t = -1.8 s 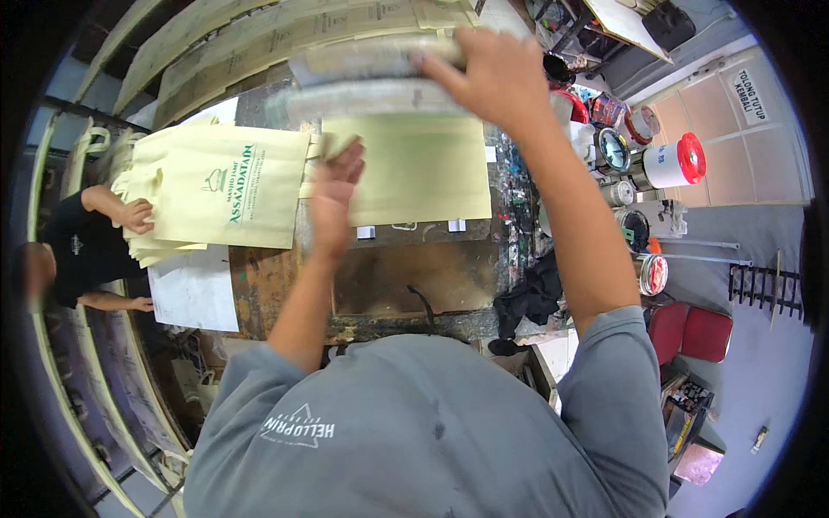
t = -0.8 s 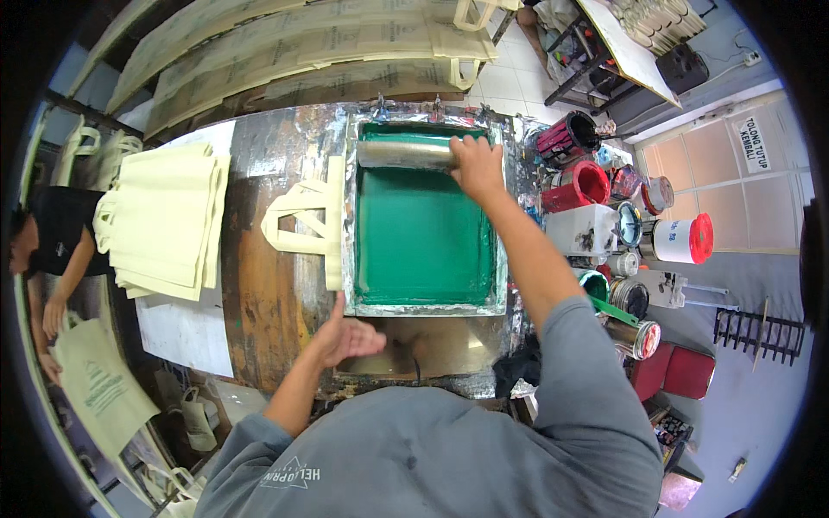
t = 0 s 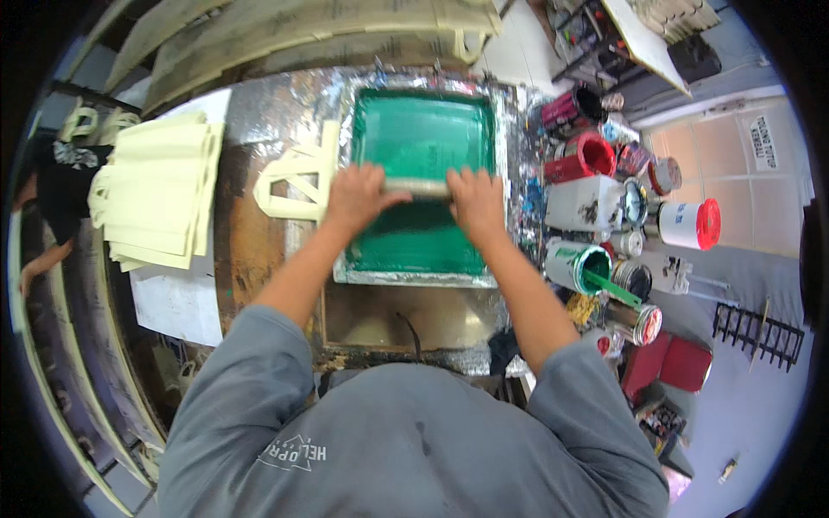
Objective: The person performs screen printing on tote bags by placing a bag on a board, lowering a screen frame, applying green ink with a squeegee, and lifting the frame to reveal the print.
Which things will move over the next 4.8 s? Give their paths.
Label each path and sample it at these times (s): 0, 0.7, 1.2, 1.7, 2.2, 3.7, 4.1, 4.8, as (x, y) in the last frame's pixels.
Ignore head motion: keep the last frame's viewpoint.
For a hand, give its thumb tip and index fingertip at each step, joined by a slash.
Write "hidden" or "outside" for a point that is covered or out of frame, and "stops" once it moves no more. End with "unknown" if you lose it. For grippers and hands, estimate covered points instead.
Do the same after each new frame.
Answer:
screen printing frame with green ink: (421, 181) (421, 181) (424, 134) (433, 106) (452, 102) (419, 177) stops
wooden squeegee: (417, 189) (413, 241) (428, 109) (425, 66) (438, 54) (414, 156) (420, 100) (419, 213)
pale yellow tote bag: (324, 175) (324, 175) (324, 175) (401, 181) (183, 190) (183, 190) (183, 190) hidden
left hand: (407, 200)/(375, 186) (368, 278)/(337, 242) (342, 221)/(302, 213) (301, 187)/(292, 187) (318, 219)/(285, 182) (306, 261)/(348, 258) (404, 141)/(383, 104) (411, 224)/(379, 211)
right hand: (455, 206)/(452, 181) (438, 263)/(455, 242) (462, 128)/(512, 119) (461, 76)/(518, 83) (475, 63)/(531, 65) (454, 173)/(452, 153) (462, 120)/(460, 94) (456, 230)/(451, 205)

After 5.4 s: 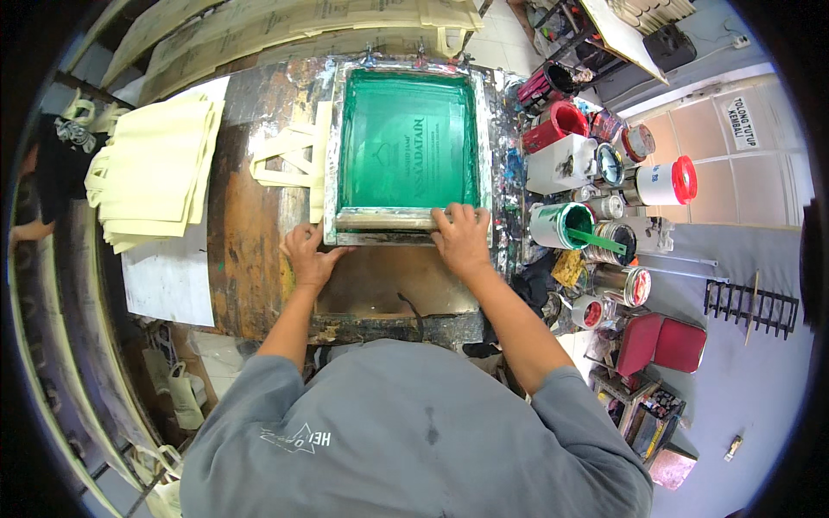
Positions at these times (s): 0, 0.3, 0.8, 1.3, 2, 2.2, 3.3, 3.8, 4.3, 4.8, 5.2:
screen printing frame with green ink: (409, 150) (411, 113) (411, 72) (426, 84) (417, 67) (419, 75) (402, 150) (408, 148) stops
wooden squeegee: (402, 219) (408, 99) (409, 26) (417, 38) (404, 19) (416, 34) (402, 132) (401, 83) (402, 147) (397, 204) (394, 210)
pale yellow tote bag: (316, 161) (316, 161) (390, 158) (218, 163) (183, 162) (183, 162) (183, 162) (183, 162) hidden hidden hidden
pale yellow tote bag: hidden hidden hidden (428, 166) (399, 161) (405, 160) (316, 156) stops
left hand: (347, 247)/(324, 219) (320, 157)/(279, 123) (305, 190)/(296, 194) (130, 191)/(128, 198) (441, 266)/(430, 216) (426, 220)/(393, 169) (308, 220)/(340, 224) (392, 100)/(371, 57) (393, 153)/(362, 145) (386, 227)/(356, 178) (342, 241)/(325, 215)
right hand: (435, 235)/(435, 211) (450, 118)/(483, 95) (450, 31)/(496, 33) (440, 43)/(483, 38) (455, 14)/(494, 24) (447, 46)/(490, 37) (439, 149)/(438, 130) (438, 100)/(438, 76) (437, 163)/(433, 141) (431, 218)/(428, 194) (436, 225)/(436, 197)

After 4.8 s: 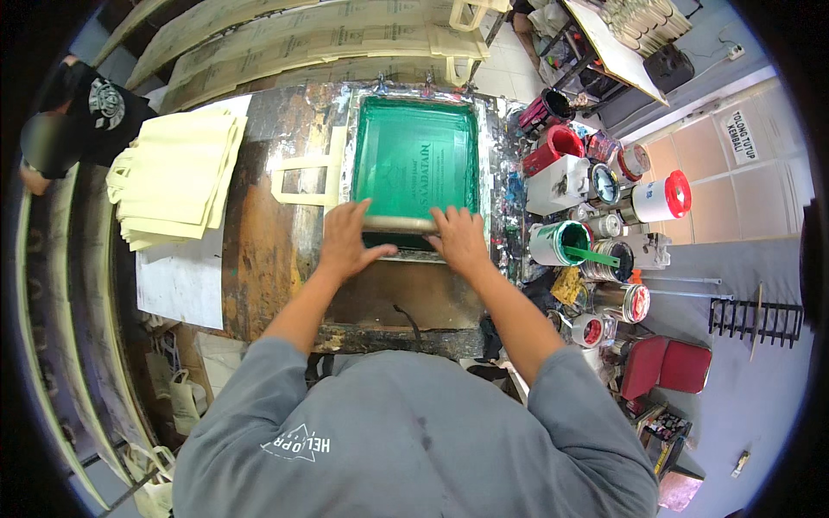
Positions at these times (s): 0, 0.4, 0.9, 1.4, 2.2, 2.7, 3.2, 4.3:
screen printing frame with green ink: (417, 172) (413, 166) (419, 102) (405, 107) (405, 115) (409, 120) (432, 112) (415, 165)
wooden squeegee: (404, 225) (400, 229) (414, 62) (404, 64) (421, 78) (408, 82) (415, 68) (406, 181)
pale yellow tote bag: (333, 179) (333, 179) (333, 179) (257, 196) (145, 211) stops
pale yellow tote bag: hidden hidden hidden hidden (199, 151) (200, 157) (374, 180) (332, 176)
left hand: (393, 247)/(366, 199) (351, 257)/(336, 233) (356, 237)/(328, 228) (167, 181)/(160, 164) (212, 192)/(201, 190) (207, 186)/(207, 187) (421, 240)/(407, 204) (293, 224)/(346, 225)
right hand: (436, 239)/(433, 217) (439, 245)/(439, 218) (452, 63)/(490, 71) (448, 68)/(479, 65) (477, 74)/(496, 63) (451, 86)/(480, 79) (446, 68)/(484, 72) (447, 203)/(451, 172)

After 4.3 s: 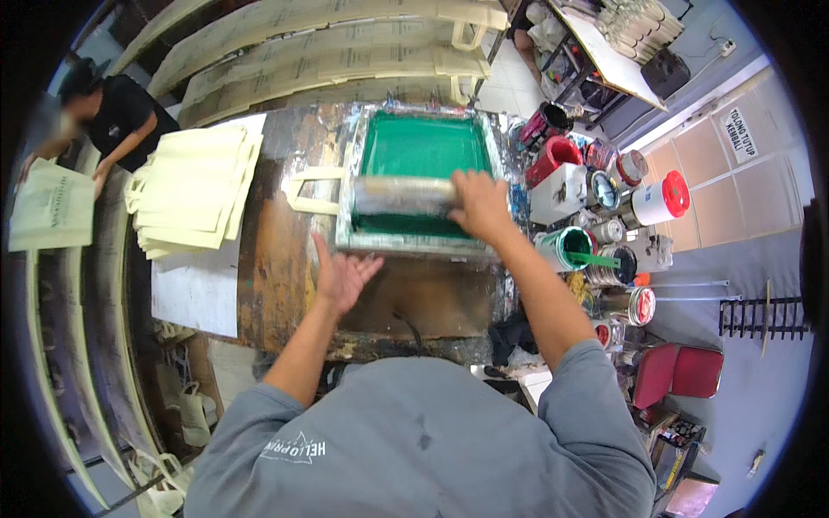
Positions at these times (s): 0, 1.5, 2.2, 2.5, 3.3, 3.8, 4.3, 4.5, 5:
screen printing frame with green ink: (422, 179) (423, 186) (423, 186) (423, 186) (418, 115) (413, 123) (425, 122) (420, 124) (418, 131)
wooden squeegee: (414, 194) (425, 155) (416, 245) (419, 242) (413, 77) (416, 86) (435, 86) (431, 88) (423, 89)
pale yellow tote bag: (339, 192) (339, 192) (339, 192) (339, 192) (415, 195) (248, 228) (162, 256) stops
left hand: (310, 233)/(359, 237) (419, 159)/(396, 153) (395, 270)/(360, 226) (377, 278)/(351, 243) (354, 230)/(336, 223) (164, 243)/(161, 225) (214, 193)/(206, 187) (235, 203)/(228, 203) (249, 190)/(245, 190)
right hand: (454, 214)/(456, 184) (450, 171)/(449, 151) (451, 257)/(447, 237) (457, 253)/(451, 234) (441, 81)/(484, 87) (450, 91)/(483, 91) (474, 83)/(498, 77) (470, 84)/(497, 79) (457, 95)/(488, 93)

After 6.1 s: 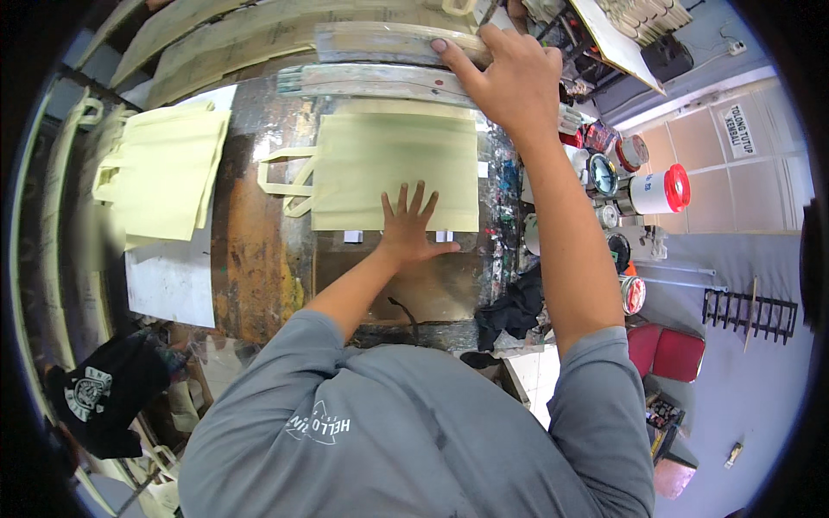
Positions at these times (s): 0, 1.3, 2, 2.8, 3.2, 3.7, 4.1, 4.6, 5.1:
screen printing frame with green ink: (412, 84) (402, 165) (404, 161) (404, 161) (404, 161) (402, 112) (411, 92) (410, 83) (395, 85)
wooden squeegee: (404, 44) (398, 110) (399, 101) (396, 206) (396, 232) (396, 65) (403, 49) (406, 38) (401, 41)
pale yellow tote bag: (396, 172) (319, 172) (319, 172) (319, 172) (319, 172) (319, 172) (319, 172) (425, 147) (393, 179)
left hand: (452, 247)/(429, 190) (307, 235)/(357, 253) (391, 104)/(366, 99) (384, 220)/(360, 202) (345, 261)/(324, 229) (334, 205)/(298, 194) (309, 186)/(297, 177) (381, 188)/(353, 187) (327, 212)/(313, 203)
right hand: (434, 55)/(481, 49) (432, 128)/(433, 108) (429, 112)/(421, 85) (428, 221)/(425, 199) (427, 248)/(422, 226) (430, 73)/(466, 62) (433, 54)/(472, 55) (436, 43)/(478, 48) (438, 44)/(477, 47)

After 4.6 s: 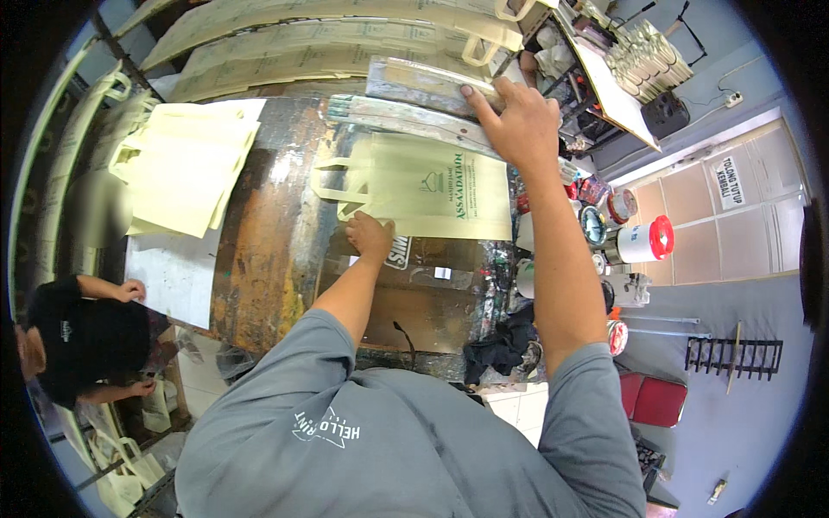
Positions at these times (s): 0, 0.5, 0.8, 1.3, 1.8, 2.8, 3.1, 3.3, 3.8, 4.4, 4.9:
screen printing frame with green ink: (434, 126) (420, 125) (428, 134) (428, 124) (433, 115) (439, 145) (441, 139) (438, 139) (437, 142) (420, 187) (419, 193)
wooden squeegee: (438, 85) (433, 87) (440, 94) (440, 85) (448, 72) (433, 98) (437, 93) (435, 97) (435, 99) (411, 194) (401, 252)
pale yellow tote bag: (434, 186) (406, 210) (282, 291) (180, 295) (180, 295) (180, 295) (180, 295) (180, 295) hidden hidden hidden
small bunch of pale yellow tote bags: (192, 166) (192, 166) (192, 166) (192, 166) (192, 143) (395, 210) (399, 202) (399, 204) (402, 223) (405, 254) (405, 254)
left hand: (387, 220)/(361, 216) (335, 235)/(322, 224) (228, 339)/(215, 331) (190, 235)/(187, 208) (178, 198)/(179, 187) (447, 269)/(452, 241) (437, 295)/(428, 244) (438, 300)/(430, 248) unknown
right hand: (463, 94)/(496, 102) (465, 95)/(496, 101) (467, 101)/(495, 99) (474, 90)/(501, 88) (479, 75)/(506, 77) (457, 101)/(490, 104) (465, 93)/(495, 104) (462, 95)/(492, 97) (461, 111)/(491, 109) (444, 214)/(454, 183) (434, 272)/(437, 249)

